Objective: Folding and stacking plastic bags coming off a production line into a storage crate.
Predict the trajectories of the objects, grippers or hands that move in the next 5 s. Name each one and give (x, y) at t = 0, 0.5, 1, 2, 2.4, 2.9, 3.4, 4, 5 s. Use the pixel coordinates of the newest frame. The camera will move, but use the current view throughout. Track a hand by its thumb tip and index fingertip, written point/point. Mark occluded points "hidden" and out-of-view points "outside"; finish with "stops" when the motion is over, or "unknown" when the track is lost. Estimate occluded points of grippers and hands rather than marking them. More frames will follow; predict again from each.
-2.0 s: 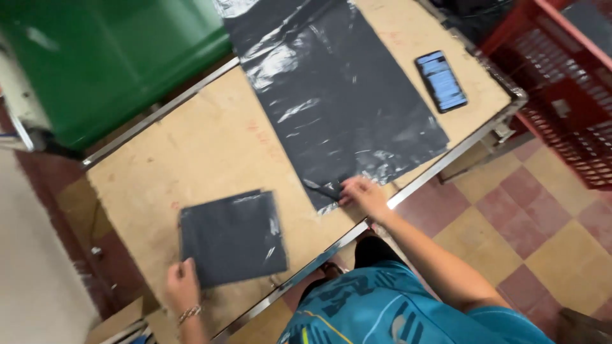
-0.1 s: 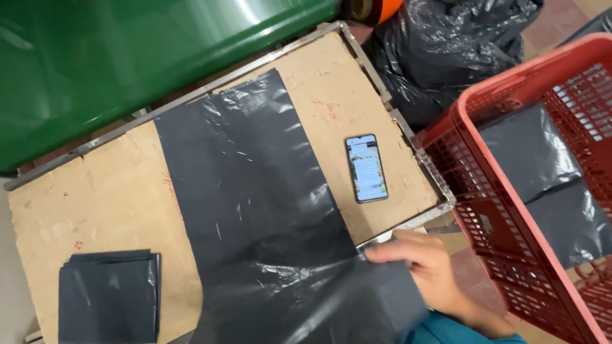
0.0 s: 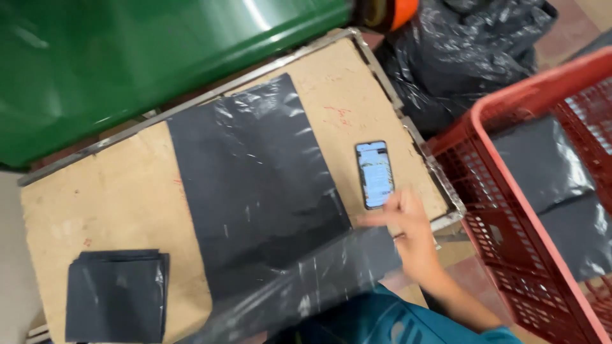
dark gray plastic bag bundle: (117, 296) (117, 296) (117, 296) (117, 296) (117, 296) (117, 296) (117, 296) (117, 296) (132, 292)
dark gray plastic bag bundle: (273, 225) (267, 184) (259, 175) (264, 219) (268, 217) (281, 224) (281, 220) (289, 221) (120, 293)
left hand: (213, 285)/(211, 279) (196, 178)/(197, 186) (196, 172)/(182, 172) (205, 226)/(190, 224) (238, 287)/(236, 293) (235, 223)/(249, 237) (237, 228)/(230, 236) (247, 218)/(239, 219) (78, 282)/(65, 288)
right hand: (365, 228)/(361, 220) (296, 108)/(304, 103) (285, 103)/(298, 88) (331, 224)/(332, 221) (260, 269)/(249, 254) (309, 259)/(299, 259) (317, 225)/(310, 230) (318, 229)/(322, 231) (147, 297)/(152, 289)

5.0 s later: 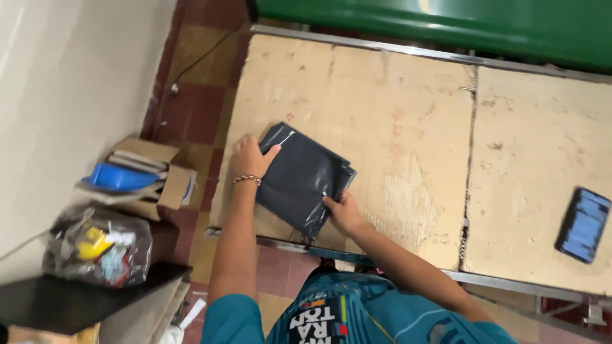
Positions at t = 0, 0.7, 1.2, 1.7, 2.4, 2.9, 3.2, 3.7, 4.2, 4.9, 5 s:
dark gray plastic bag bundle: (302, 183) (561, 256) outside outside hidden hidden hidden hidden hidden hidden hidden
dark gray plastic bag bundle: (302, 179) (584, 259) outside outside outside outside hidden hidden hidden hidden hidden
dark gray plastic bag bundle: hidden hidden hidden hidden hidden outside outside outside (376, 128) (351, 127) (348, 131)
dark gray plastic bag bundle: hidden hidden hidden hidden hidden outside outside outside (516, 119) (498, 119) (498, 119)
left hand: (278, 148)/(258, 145) (555, 238)/(575, 230) outside outside outside (426, 102)/(423, 110) (369, 62)/(370, 74) (349, 50)/(353, 58) (309, 217)/(296, 211) (306, 129)/(289, 117) (287, 161)/(267, 159)
right hand: (320, 197)/(321, 192) outside outside outside outside (597, 136)/(581, 129) (536, 92)/(524, 93) (532, 69)/(520, 76) (462, 243)/(427, 242) (400, 167)/(402, 166) (399, 175)/(405, 173)

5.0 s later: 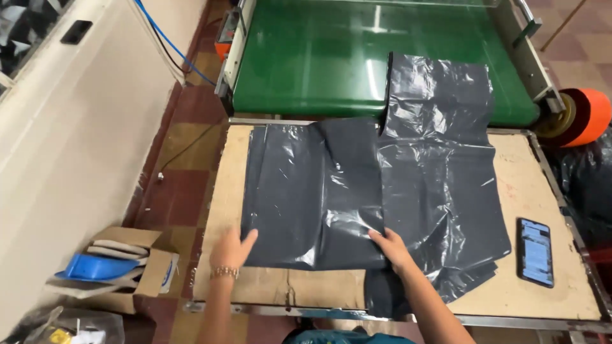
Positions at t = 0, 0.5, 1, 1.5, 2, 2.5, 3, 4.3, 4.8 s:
dark gray plastic bag bundle: (314, 196) (310, 190) (307, 192) (310, 188) (307, 204) (303, 229) (298, 229) (287, 232) (283, 236)
dark gray plastic bag bundle: (442, 177) (442, 177) (442, 177) (442, 177) (442, 177) (442, 177) (442, 177) (424, 184) (417, 177)
left hand: (261, 228)/(244, 229) (250, 241)/(238, 250) (241, 261)/(235, 266) (294, 197)/(291, 190) (246, 168)/(279, 179) (248, 203)/(236, 194) (277, 260)/(266, 225) (280, 227)/(273, 218) (401, 288)/(386, 271)
right hand: (365, 230)/(372, 228) (375, 246)/(374, 243) (374, 247)/(378, 252) (359, 147)/(367, 128) (357, 171)/(354, 164) (353, 264)/(355, 244) (329, 215)/(343, 192) (467, 258)/(468, 256) (498, 234)/(499, 233)

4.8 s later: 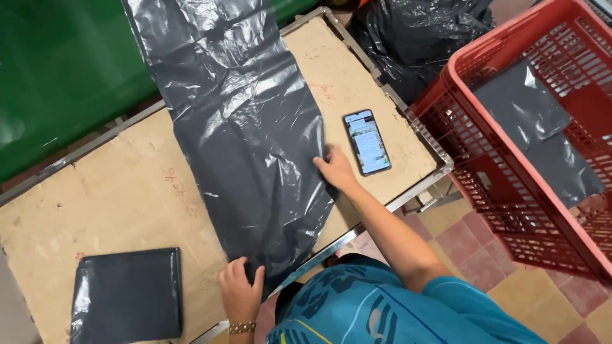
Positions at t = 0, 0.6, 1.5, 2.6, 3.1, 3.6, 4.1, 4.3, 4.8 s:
dark gray plastic bag bundle: (247, 129) (242, 124) (275, 229) (278, 184) (285, 215) (284, 213) (301, 216) (311, 202) (307, 210)
left hand: (261, 268)/(244, 259) (270, 287)/(248, 265) outside/(4, 253) (225, 168)/(218, 168) (156, 202)/(192, 194) (230, 261)/(211, 258) (288, 262)/(284, 264) (258, 199)/(277, 216) (258, 203)/(246, 209)
right hand: (315, 160)/(321, 154) (321, 190)/(315, 156) (393, 243)/(385, 234) (256, 101)/(272, 91) (317, 197)/(314, 195) (356, 228)/(336, 214) (290, 293)/(286, 283) (324, 247)/(325, 260) (333, 216)/(335, 225)

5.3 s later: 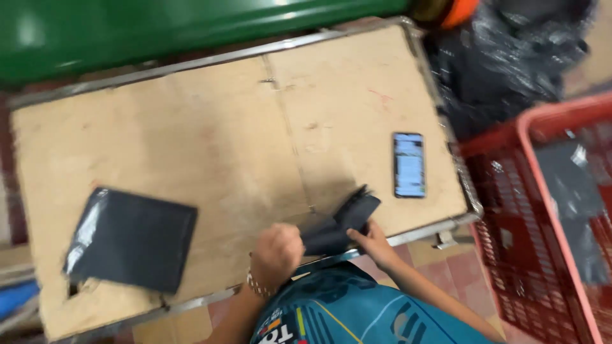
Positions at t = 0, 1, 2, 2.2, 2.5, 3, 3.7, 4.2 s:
dark gray plastic bag bundle: (132, 240) (132, 250) (185, 253) (286, 244) (584, 245) (549, 257) hidden hidden
dark gray plastic bag bundle: (337, 227) (138, 241) (189, 242) (281, 234) (596, 244) (560, 255) (582, 251) (582, 251)
left hand: (300, 243)/(297, 241) (88, 230)/(65, 220) unknown
right hand: (347, 229)/(350, 222) (161, 257)/(183, 229) (197, 275)/(205, 214) (323, 252)/(321, 227) outside (584, 272)/(586, 272) outside (411, 208)/(439, 173)

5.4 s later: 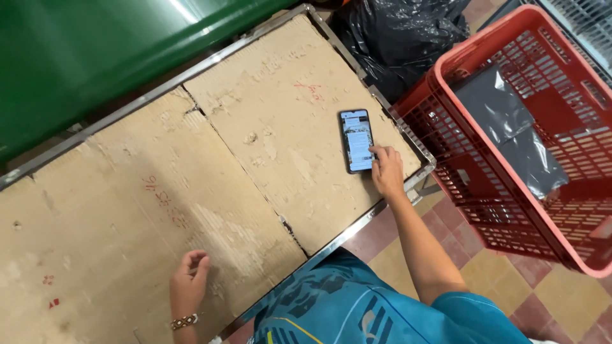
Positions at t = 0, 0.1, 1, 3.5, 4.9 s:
left hand: (206, 259)/(206, 258) (212, 251)/(213, 250) (98, 179)/(118, 174) outside unknown
right hand: (377, 162)/(370, 150) (378, 153)/(370, 142) (269, 135)/(265, 123) (248, 289)/(248, 273) (378, 165)/(374, 151)

